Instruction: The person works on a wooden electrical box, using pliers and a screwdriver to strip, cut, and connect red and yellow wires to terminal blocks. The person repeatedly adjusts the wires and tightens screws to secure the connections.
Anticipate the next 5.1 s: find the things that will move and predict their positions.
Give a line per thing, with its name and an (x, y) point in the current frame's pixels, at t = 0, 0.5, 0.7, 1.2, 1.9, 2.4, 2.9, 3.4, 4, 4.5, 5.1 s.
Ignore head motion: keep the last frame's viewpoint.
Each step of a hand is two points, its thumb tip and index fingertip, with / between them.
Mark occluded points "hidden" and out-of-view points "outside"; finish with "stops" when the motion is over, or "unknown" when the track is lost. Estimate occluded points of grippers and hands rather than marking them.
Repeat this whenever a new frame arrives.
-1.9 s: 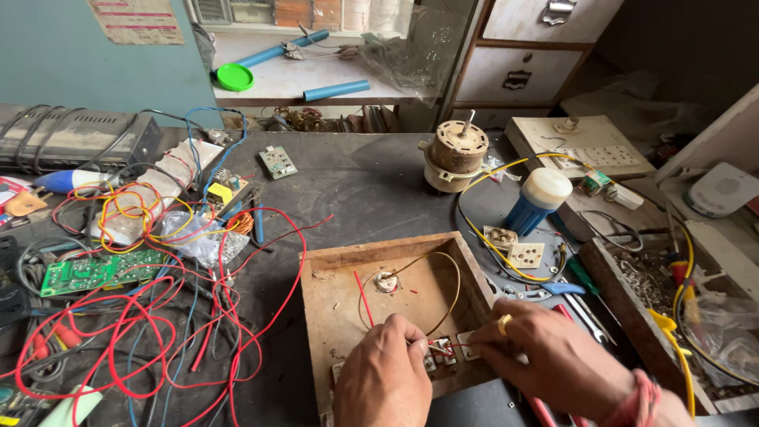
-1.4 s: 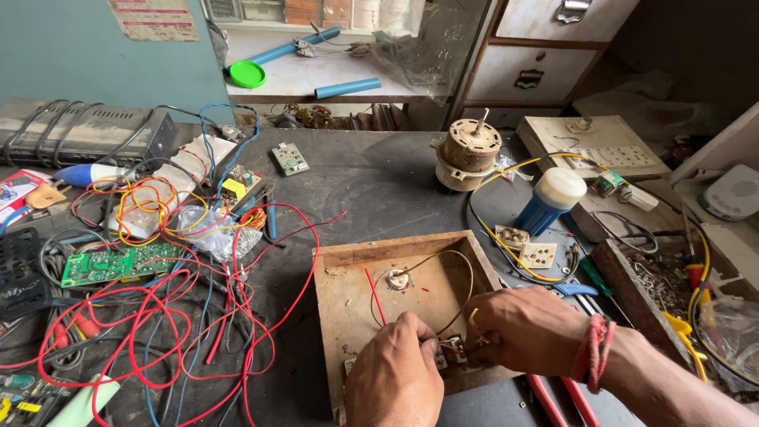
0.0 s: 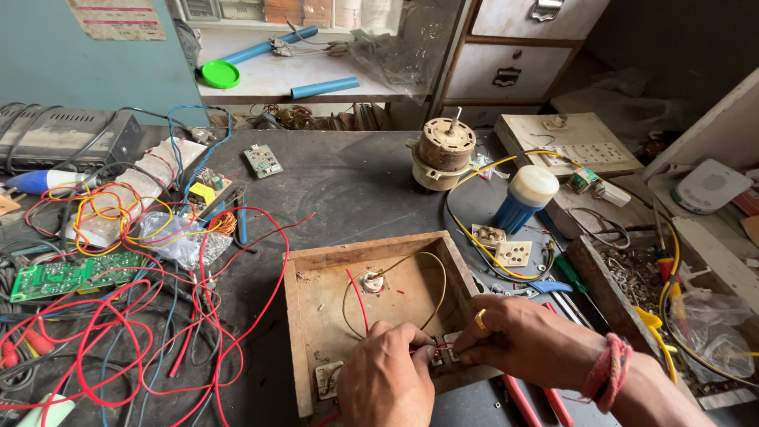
long red wire: (247, 332) (250, 329) (248, 329) (251, 329) (247, 331) (248, 330) (260, 331) (264, 318) (260, 320) (255, 349) (258, 355)
red-handled pliers: (536, 399) (536, 399) (536, 399) (536, 399) (536, 399) (536, 399) (536, 399) (536, 399) (536, 399) (484, 348) (518, 380)
left hand: (426, 352)/(411, 329) (426, 354)/(412, 328) (425, 354)/(414, 335) (426, 354)/(416, 330) (418, 352)/(412, 329) (420, 347)/(413, 333) (460, 301)/(458, 293) (445, 295)/(443, 288) (431, 292)/(429, 281) (442, 301)/(435, 295) (445, 310)/(435, 303)
right hand: (470, 358)/(460, 352) (471, 356)/(460, 349) (470, 355)/(458, 347) (465, 354)/(452, 342) (461, 357)/(452, 337) (454, 351)/(440, 335) (496, 300)/(480, 317) (481, 316)/(467, 282) (467, 313)/(471, 276) (473, 302)/(464, 320) (464, 300)/(464, 323)

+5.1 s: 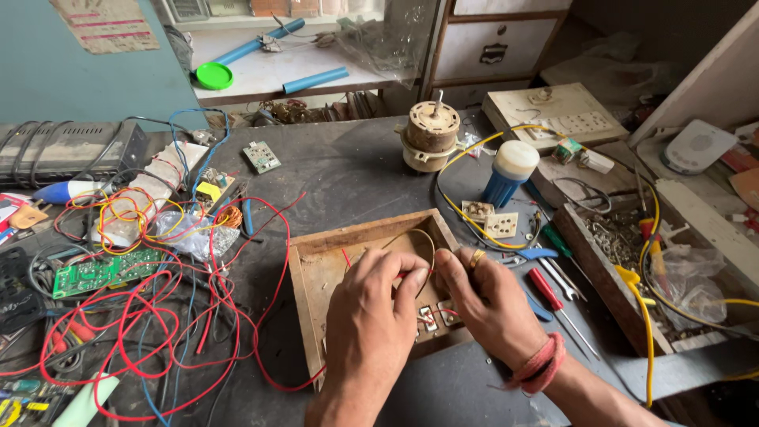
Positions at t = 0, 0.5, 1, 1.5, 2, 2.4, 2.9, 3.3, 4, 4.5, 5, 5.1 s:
long red wire: (260, 321) (256, 306) stops
red-handled pliers: (488, 329) (517, 353) stops
left hand: (419, 273)/(411, 268) (422, 307)/(415, 302) (420, 309)/(416, 303) (424, 316)/(418, 303) (423, 315)/(418, 303) (428, 319)/(422, 304) (430, 317)/(423, 309) stops
right hand: (440, 264)/(443, 285) (458, 314)/(449, 307) (458, 316)/(444, 306) (463, 314)/(448, 309) (455, 316)/(440, 308) (452, 315)/(443, 307) (454, 316)/(440, 307) (450, 315)/(445, 307) (458, 315)/(447, 307) (455, 313)/(441, 305) (461, 323)/(441, 311) (459, 321)/(447, 312)

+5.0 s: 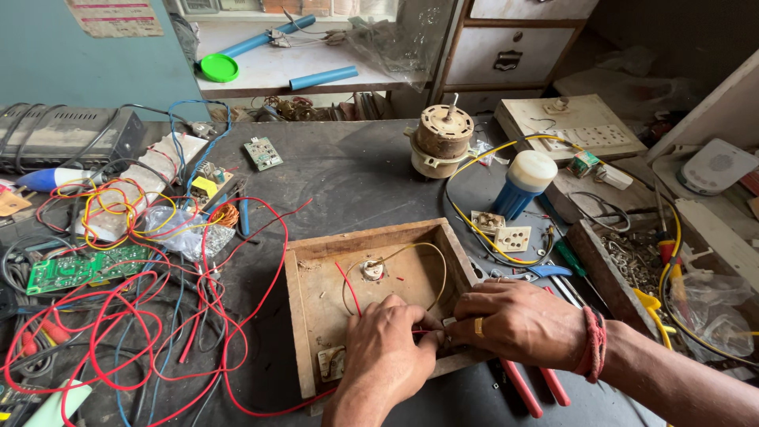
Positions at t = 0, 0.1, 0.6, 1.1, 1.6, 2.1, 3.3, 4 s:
left hand: (435, 339)/(430, 328) (435, 340)/(429, 331) (435, 347)/(432, 330) (435, 343)/(433, 332) (437, 349)/(434, 338) (437, 348)/(431, 339) (432, 351)/(428, 333) (430, 359)/(438, 345)
right hand: (472, 348)/(451, 333) (469, 346)/(457, 335) (452, 340)/(453, 331) (471, 356)/(443, 344) (455, 345)/(455, 336) (472, 351)/(446, 339) (459, 331)/(462, 327) (469, 337)/(463, 325)

